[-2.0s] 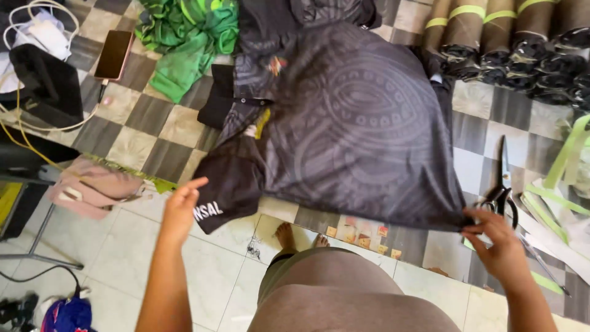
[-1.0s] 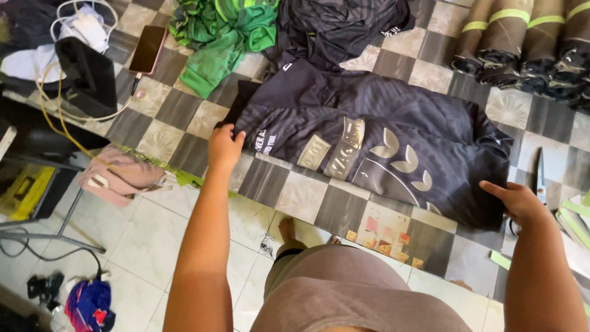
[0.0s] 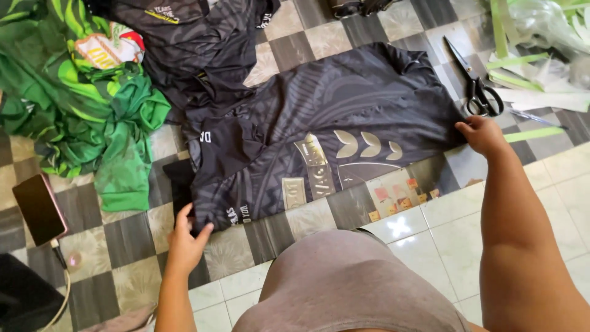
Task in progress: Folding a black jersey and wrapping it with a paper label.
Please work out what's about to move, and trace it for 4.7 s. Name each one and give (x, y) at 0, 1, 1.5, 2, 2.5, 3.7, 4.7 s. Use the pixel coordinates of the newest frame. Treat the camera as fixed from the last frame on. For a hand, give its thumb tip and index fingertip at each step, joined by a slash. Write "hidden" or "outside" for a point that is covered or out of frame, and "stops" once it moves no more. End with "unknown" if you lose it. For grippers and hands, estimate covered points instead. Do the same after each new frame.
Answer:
black jersey with gold print: (323, 138) (318, 140) (310, 133) (307, 128) (314, 144) (329, 155) (289, 172)
left hand: (210, 225)/(192, 205) (214, 148)/(210, 131) (190, 145)/(189, 141) (196, 187)/(208, 172) (201, 107)/(179, 109) (238, 229)/(213, 205) (227, 193)/(210, 168)
right hand: (456, 124)/(466, 121) (258, 137)/(256, 126) (255, 136)/(255, 129) (286, 159)/(284, 152) (403, 57)/(408, 52) (492, 116)/(466, 113) (346, 114)/(349, 91)

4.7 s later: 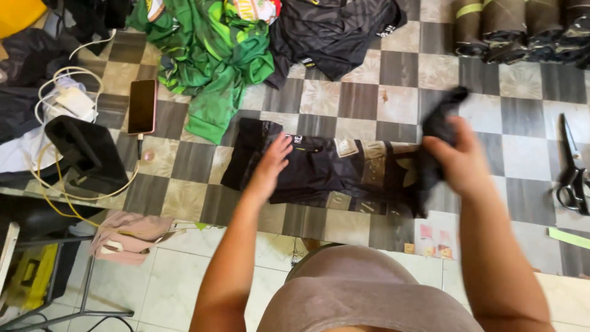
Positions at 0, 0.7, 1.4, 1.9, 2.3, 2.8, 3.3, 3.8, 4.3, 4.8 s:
black jersey with gold print: (346, 171) (297, 169) (298, 173) (328, 156) (466, 58) (420, 144) (412, 145) (415, 145) (412, 146) (414, 149)
left hand: (288, 161)/(284, 135) (234, 147)/(216, 129) (246, 183)/(223, 178) (277, 143)/(258, 120) (400, 68)/(418, 49) (362, 173)/(366, 164) (374, 143)/(372, 143) (389, 144)/(384, 145) (380, 139)/(374, 138) (386, 142)/(380, 135)
right hand: (429, 140)/(442, 122) (337, 159)/(336, 144) (260, 142)/(269, 114) (340, 127)/(342, 117) (536, 59)/(569, 31) (454, 197)/(457, 189) (441, 182)/(441, 179) (441, 184)/(439, 182) (433, 185)/(439, 182) (438, 186)/(439, 185)

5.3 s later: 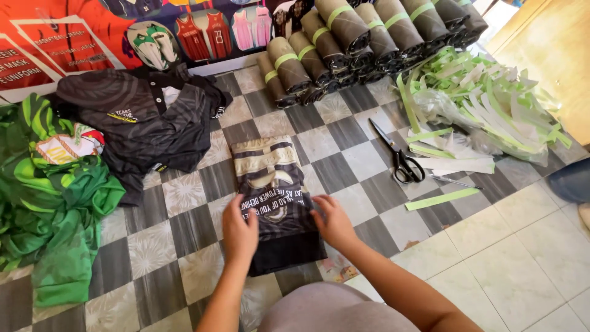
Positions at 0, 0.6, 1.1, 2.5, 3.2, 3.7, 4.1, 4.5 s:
black jersey with gold print: (276, 203) (271, 203) (273, 209) (271, 211) (271, 225) (276, 220) (273, 217) (268, 212)
left hand: (251, 211)/(241, 195) (274, 280)/(270, 252) (263, 261)/(270, 253) (258, 235)/(254, 229) (302, 257)/(294, 233) (299, 259)/(290, 231) (297, 255)/(289, 230) (264, 232)/(263, 205)
right hand: (312, 212)/(311, 199) (305, 267)/(298, 239) (317, 249)/(312, 240) (293, 225)/(297, 223) (296, 263)/(289, 245) (289, 178)/(294, 182) (292, 185)/(294, 176) (284, 259)/(274, 246)

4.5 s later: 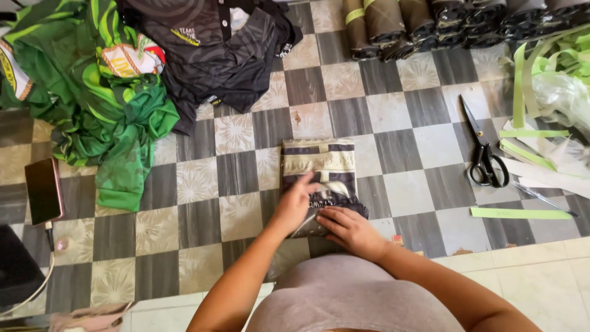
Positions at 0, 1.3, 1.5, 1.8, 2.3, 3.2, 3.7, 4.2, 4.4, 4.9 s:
black jersey with gold print: (320, 184) (322, 188) (319, 189) (318, 189) (319, 185) (316, 214) (318, 209) (316, 207) (321, 205) (316, 207)
left hand: (307, 199)/(313, 171) (320, 240)/(318, 213) (309, 239)/(314, 216) (307, 230)/(309, 211) (306, 196)/(303, 187) (315, 224)/(316, 205) (322, 208)/(308, 195) (314, 195)/(315, 184) (315, 195)/(314, 184) (309, 193)/(308, 186)
right hand: (323, 235)/(317, 219) (326, 238)/(319, 217) (328, 238)/(322, 217) (335, 230)/(333, 210) (330, 196)/(333, 195) (331, 223)/(326, 202) (324, 204)/(324, 190) (332, 181)/(331, 173) (351, 206)/(351, 192) (511, 226)/(508, 209)

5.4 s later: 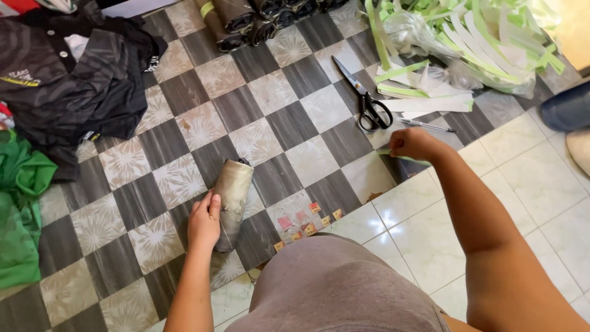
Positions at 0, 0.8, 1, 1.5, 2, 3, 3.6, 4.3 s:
black jersey with gold print: (231, 203) (234, 200) (233, 205) (230, 205) (229, 203) (229, 214) (236, 218) (232, 219)
light green paper label strip: (406, 157) (304, 136) (236, 198) (228, 200) (225, 201) (224, 212) (226, 220) (235, 228)
left hand: (215, 196)/(214, 191) (213, 195)/(211, 194) (215, 197)/(216, 198) (206, 203)/(213, 199) (213, 195)/(214, 206) (210, 209)/(215, 200) (245, 235)/(231, 213) (245, 227)/(234, 200)
right hand: (392, 158)/(392, 148) (306, 134)/(301, 128) (233, 196)/(228, 188) (229, 200)/(228, 192) (251, 206)/(251, 198) (244, 209)/(244, 203) (238, 197)/(233, 200) (245, 235)/(232, 206)

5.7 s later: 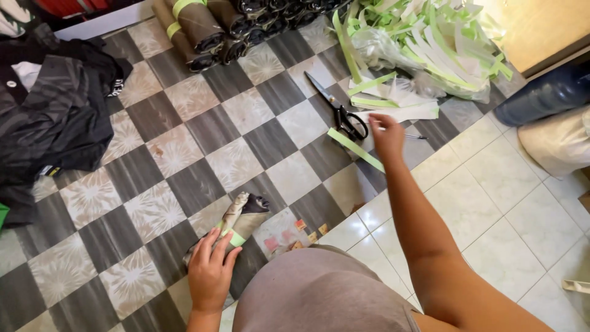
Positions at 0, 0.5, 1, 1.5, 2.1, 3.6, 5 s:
black jersey with gold print: (230, 232) (234, 231) (231, 230) (227, 227) (219, 231) (224, 226) (216, 230)
light green paper label strip: (231, 236) (235, 236) (235, 234) (229, 229) (227, 230) (229, 230) (213, 239)
small white tape strip: hidden (411, 97) (302, 130) (245, 253) (229, 251) hidden (384, 159)
left hand: (239, 248)/(231, 234) (242, 252)/(233, 233) (241, 242)/(232, 232) (236, 240)/(223, 226) (233, 242)/(224, 228) (228, 232)/(220, 225) (205, 236)/(215, 228)
right hand: (369, 119)/(368, 116) (398, 97)/(400, 102) (321, 143)/(322, 150) (258, 240)/(264, 228) (241, 227)/(238, 219) (250, 207)/(252, 209) (219, 247)/(218, 243)

